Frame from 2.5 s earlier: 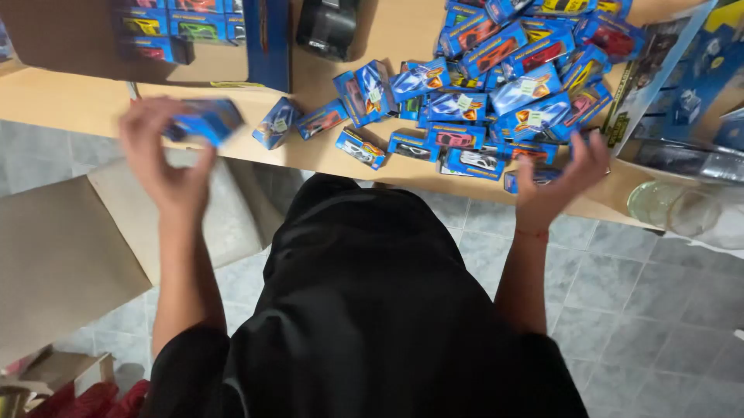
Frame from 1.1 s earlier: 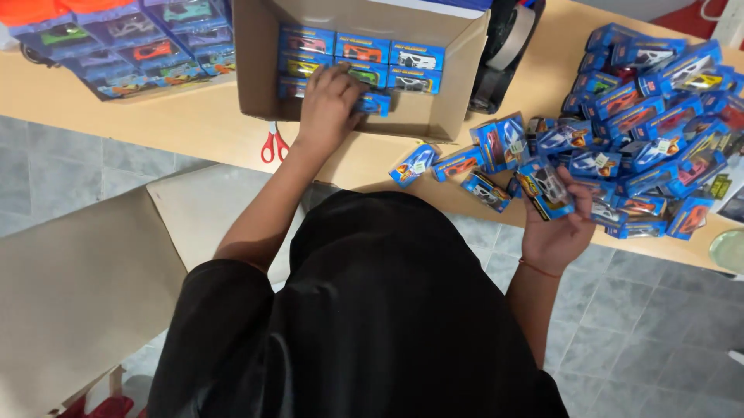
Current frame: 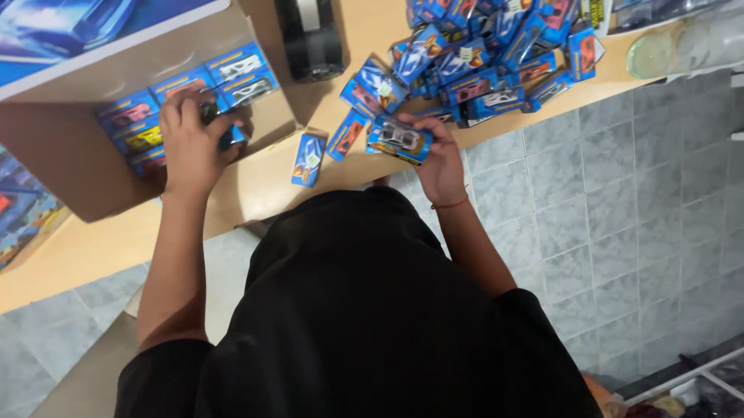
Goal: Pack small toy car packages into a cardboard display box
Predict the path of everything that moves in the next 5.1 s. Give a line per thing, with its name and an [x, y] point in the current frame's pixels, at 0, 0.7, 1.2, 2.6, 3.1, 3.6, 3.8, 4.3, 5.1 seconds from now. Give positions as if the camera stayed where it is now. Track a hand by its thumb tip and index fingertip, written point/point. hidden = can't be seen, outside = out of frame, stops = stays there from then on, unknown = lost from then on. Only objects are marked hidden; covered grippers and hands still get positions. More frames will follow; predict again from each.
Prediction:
blue toy car package with pale blue car: [232, 134] [230, 124] [217, 130] [207, 133] stops
blue package with silver car: hidden hidden hidden outside [464, 43] [414, 85] [394, 117] [383, 131] [400, 124]
blue package with dark gray car: hidden [544, 106] [592, 81] stops
left hand: [236, 145]/[235, 120] [238, 142]/[226, 115] [229, 134]/[210, 112] [522, 52]/[527, 19] [447, 24]/[448, 22] [401, 87]/[388, 88] [386, 123]/[370, 118] [376, 135]/[362, 116] [388, 115]/[382, 86]
right hand: [432, 144]/[418, 127] [559, 127]/[566, 110] [580, 91]/[604, 82] [562, 61]/[566, 42] [557, 57]/[564, 45] [535, 65]/[542, 57] [494, 84]/[497, 83] [389, 98]/[375, 87] outside

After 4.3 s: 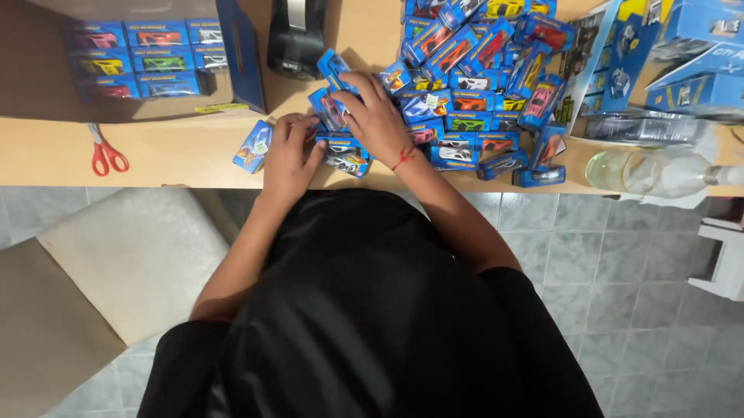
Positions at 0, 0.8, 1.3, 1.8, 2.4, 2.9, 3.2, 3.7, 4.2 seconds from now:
blue package with pink car: [425, 132] [425, 132] [425, 132] [425, 132] [425, 132] [425, 132] [463, 125] hidden hidden
blue package with silver car: [335, 142] [353, 141] [353, 141] hidden hidden hidden hidden hidden hidden
blue package with white sports car: hidden [418, 8] [349, 31] stops
left hand: [322, 140]/[315, 118] [340, 127]/[341, 97] [335, 130]/[332, 105] [391, 104]/[398, 72] [394, 106]/[390, 61] [379, 125]/[385, 75] [384, 149]/[387, 119] [400, 160]/[403, 143] [482, 195]/[490, 186]
right hand: [348, 113]/[335, 96] [428, 26]/outside [431, 65]/[429, 31] [441, 97]/[439, 58] [480, 106]/[477, 74] [416, 160]/[422, 101] [460, 137]/[488, 89] [462, 132]/[518, 107] [489, 165]/[519, 120]

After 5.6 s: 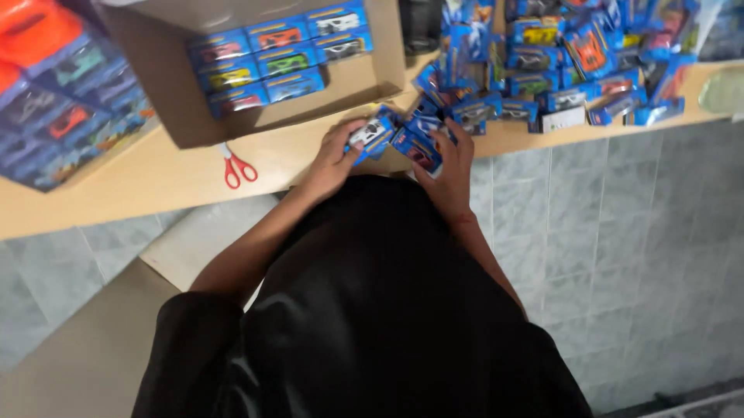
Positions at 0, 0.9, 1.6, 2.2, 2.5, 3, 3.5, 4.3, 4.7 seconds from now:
blue package with white car: [372, 134] [339, 137] [329, 138] stops
blue package with green car: [380, 134] [380, 134] [384, 137] [382, 152] [384, 147] [370, 135] [380, 132] [366, 144] [366, 144]
blue package with orange car: [419, 126] [419, 126] [419, 126] [419, 126] [419, 126] [419, 126] [419, 126] [419, 126] [401, 121]
blue package with red car: hidden hidden [431, 153] [446, 153] [454, 150] [471, 156] stops
blue package with pink car: [418, 151] [405, 141] hidden hidden hidden hidden hidden hidden hidden
blue package with white car: hidden [421, 114] [454, 164] [469, 157] [475, 152] [486, 155] [496, 153] [493, 154] [489, 156]
left hand: [360, 143]/[365, 121] [340, 157]/[328, 130] [373, 170]/[376, 148] [355, 148]/[365, 137] [352, 150]/[369, 156] [388, 174]/[377, 161] [377, 160]/[365, 139] [415, 167]/[396, 146] [413, 153]/[412, 136]
right hand: [415, 160]/[432, 132] [405, 151]/[411, 129] [467, 174]/[454, 150] [487, 165]/[462, 152] [494, 155]/[467, 143] [501, 154]/[472, 147] [502, 159]/[473, 157] [502, 157]/[478, 154] [501, 159]/[480, 156]

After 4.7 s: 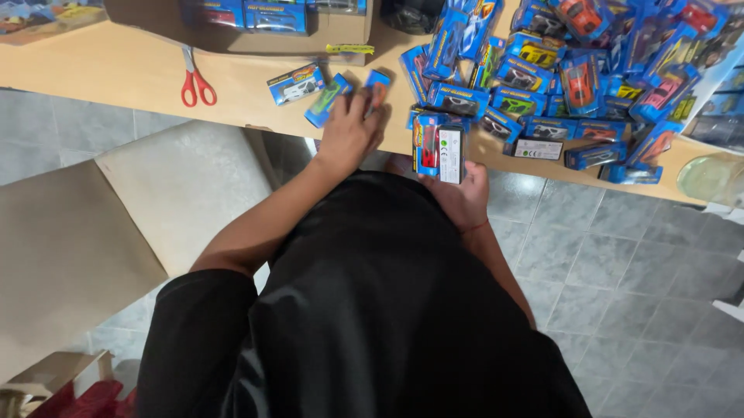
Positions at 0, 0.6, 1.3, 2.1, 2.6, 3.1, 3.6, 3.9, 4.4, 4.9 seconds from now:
blue package with red car: [427, 144] [373, 121] [398, 115] [365, 117] stops
blue package with pink car: hidden [417, 142] [468, 169] [464, 140] stops
blue package with white car: [450, 154] [405, 144] [423, 128] stops
blue package with blue car: hidden hidden [450, 45] [450, 45] [450, 45] hidden hidden hidden [438, 56] [376, 111]
left hand: [378, 128]/[380, 109] [386, 139]/[363, 85] [396, 131]/[405, 101] [470, 127]/[496, 91] [485, 130]/[485, 89] outside [497, 3]/outside [473, 66]/outside [423, 78]/[435, 15] [357, 112]/[363, 78]
right hand: [461, 161]/[442, 152] [413, 154]/[417, 123] [459, 179]/[488, 158] [470, 158]/[489, 137] [523, 141]/[524, 132] [531, 144]/[528, 138] [542, 76]/[540, 76] [472, 4]/outside [470, 25]/[477, 11] [443, 54]/[468, 5]

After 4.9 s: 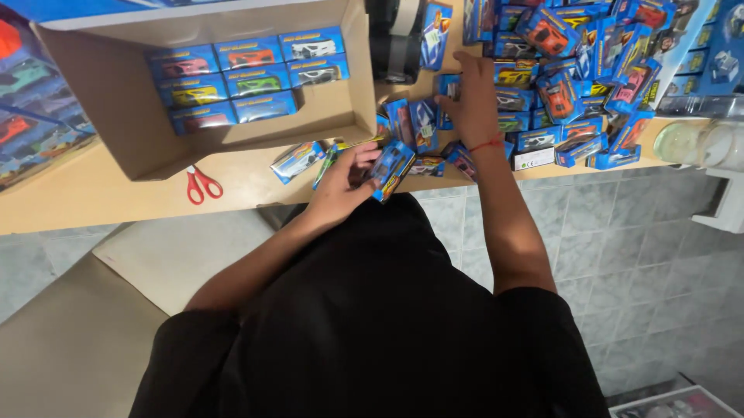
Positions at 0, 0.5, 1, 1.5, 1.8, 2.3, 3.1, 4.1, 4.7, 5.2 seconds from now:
blue package with blue car: [391, 170] [378, 188] [409, 184] [434, 184] [427, 183] [429, 173] [404, 162] [407, 166] stops
blue package with white sports car: [435, 35] [433, 36] [430, 64] [443, 27] stops
blue toy car package with car artwork: [423, 123] [423, 123] [423, 123] [423, 123] [423, 123] [423, 123] [459, 106] [431, 121] [457, 103] [427, 97]
left hand: [378, 181]/[375, 146] [364, 200]/[368, 175] [397, 198]/[400, 173] [428, 202]/[428, 177] [422, 202]/[419, 177] [423, 190]/[422, 166] [396, 178]/[395, 153] [398, 180]/[399, 159] [394, 175]/[397, 163] [389, 179]/[394, 165]
right hand: [437, 97]/[454, 54] [432, 46]/outside [426, 74]/[432, 36] outside/[464, 0] outside [454, 64]/[450, 52] [471, 137]/[464, 71] [441, 151]/[424, 103] [453, 138]/[462, 67] [424, 127]/[432, 63]

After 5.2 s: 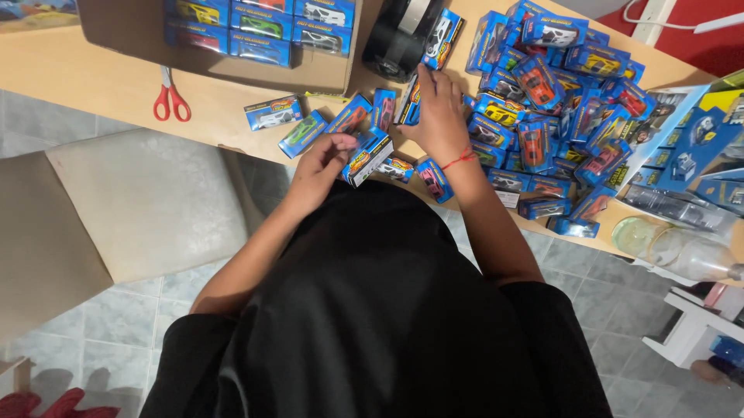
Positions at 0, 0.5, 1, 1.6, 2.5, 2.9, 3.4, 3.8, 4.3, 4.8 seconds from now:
blue package with blue car: [366, 157] [364, 154] [300, 142] [230, 119] [231, 129] stops
blue package with pink car: [602, 161] [602, 161] [602, 161] [602, 161] [602, 161] [606, 162] [565, 164] [462, 164] [481, 140] [480, 142]
blue package with dark red car: hidden hidden hidden hidden [592, 117] [592, 117] [592, 117] [592, 117] [585, 121] [441, 153]
left hand: [344, 153]/[353, 142] [354, 165]/[350, 141] [294, 161]/[282, 140] [212, 137]/[210, 125] [459, 180]/[470, 178] [512, 210]/[522, 208] [510, 210]/[521, 185] [478, 177]/[475, 137] [476, 159]/[478, 120] [437, 158]/[423, 122]
right hand: [399, 127]/[421, 66] [436, 130]/[444, 99] [415, 165]/[413, 143] [426, 179]/[423, 162] [604, 202]/[631, 191] [582, 173]/[647, 167] [563, 191]/[595, 181] [549, 160]/[575, 149] [580, 138]/[629, 121] [516, 165]/[565, 146]

